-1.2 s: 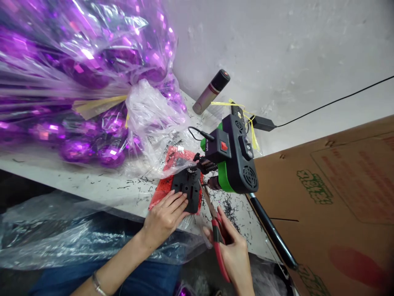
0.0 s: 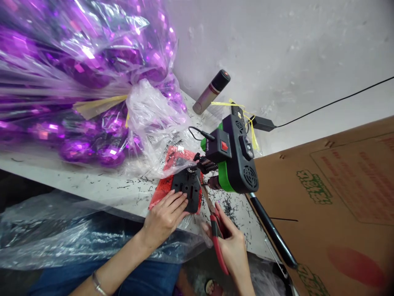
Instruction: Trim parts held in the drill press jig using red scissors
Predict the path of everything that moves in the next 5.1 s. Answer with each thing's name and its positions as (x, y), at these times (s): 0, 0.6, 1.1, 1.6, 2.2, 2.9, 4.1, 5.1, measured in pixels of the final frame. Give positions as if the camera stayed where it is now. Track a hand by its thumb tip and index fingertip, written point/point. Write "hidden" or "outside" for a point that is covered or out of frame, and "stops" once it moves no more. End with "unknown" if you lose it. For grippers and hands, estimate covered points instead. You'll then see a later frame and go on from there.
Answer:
red-handled scissors: (215, 220) (219, 228) (215, 221) (216, 223) (222, 230) (214, 218) (217, 221) (221, 225)
right hand: (203, 227)/(213, 205) (205, 230)/(214, 207) (204, 229)/(213, 205) (203, 228)/(210, 205) (213, 240)/(216, 212) (207, 224)/(214, 201) (206, 228)/(214, 204) (214, 227)/(218, 206)

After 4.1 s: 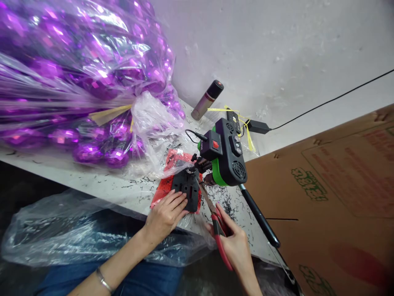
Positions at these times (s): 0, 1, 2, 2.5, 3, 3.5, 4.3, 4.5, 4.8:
red-handled scissors: (217, 220) (220, 225) (220, 226) (209, 225) (222, 232) (221, 231) stops
left hand: (187, 210)/(190, 201) (188, 210)/(190, 202) (188, 210)/(190, 202) (188, 210)/(189, 202) (195, 190)/(198, 186) (197, 185)/(202, 184) (197, 183)/(200, 183) (199, 183)/(201, 183) (200, 183)/(203, 184)
right hand: (206, 226)/(213, 204) (214, 226)/(217, 206) (207, 230)/(208, 210) (204, 233)/(207, 212) (219, 238)/(225, 220) (216, 236)/(222, 221) stops

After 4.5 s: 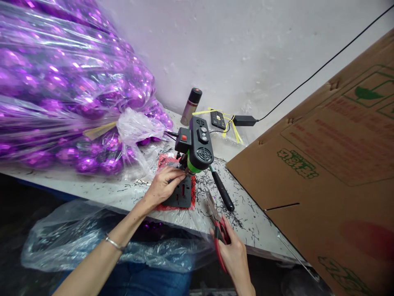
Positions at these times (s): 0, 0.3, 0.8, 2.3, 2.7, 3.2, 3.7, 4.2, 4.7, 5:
red-handled scissors: (219, 225) (218, 225) (219, 224) (220, 223) (221, 224) (220, 223) (223, 219) (227, 207) (232, 208) (230, 210)
right hand: (214, 229)/(221, 215) (214, 229)/(221, 215) (214, 230)/(221, 216) (214, 229)/(219, 219) (214, 229)/(218, 220) (214, 228)/(223, 216) (221, 221)/(225, 208) (227, 212)/(229, 198) (237, 222)/(230, 199) (239, 219)/(231, 198)

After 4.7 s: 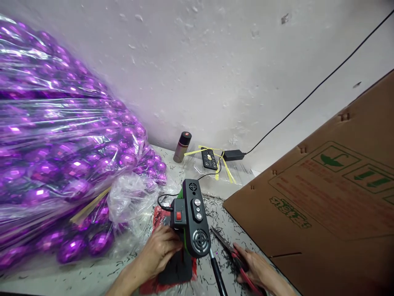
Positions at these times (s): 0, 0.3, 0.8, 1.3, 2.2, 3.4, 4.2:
red-handled scissors: (237, 259) (235, 262) (235, 259) (238, 266) (240, 261) (244, 292) (206, 279)
left hand: (179, 246)/(183, 249) (179, 246)/(183, 249) (177, 247)/(184, 247) (180, 248)/(184, 244) (179, 247)/(183, 248) (168, 251)/(172, 253) (173, 272)/(174, 265)
right hand: (244, 280)/(233, 245) (246, 276)/(234, 244) (246, 275)/(234, 245) (240, 271)/(237, 247) (238, 267)/(239, 253) outside/(240, 269) (208, 289)/(206, 251)

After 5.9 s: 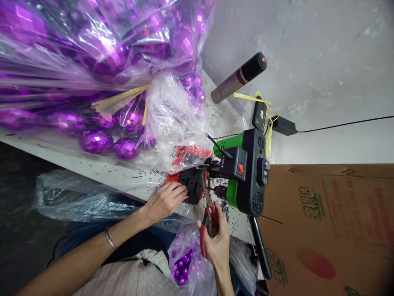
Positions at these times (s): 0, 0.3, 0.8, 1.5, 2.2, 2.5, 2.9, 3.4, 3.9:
red-handled scissors: (209, 212) (208, 211) (214, 219) stops

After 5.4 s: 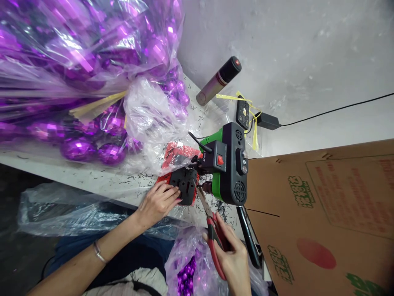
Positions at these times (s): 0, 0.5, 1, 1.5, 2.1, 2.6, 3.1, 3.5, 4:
right hand: (206, 235)/(212, 214) (206, 233)/(212, 212) (207, 233)/(211, 214) (206, 233)/(211, 214) (208, 234)/(214, 213) (200, 230)/(207, 211) (202, 232)/(206, 209) (207, 228)/(212, 207) (215, 225)/(218, 206)

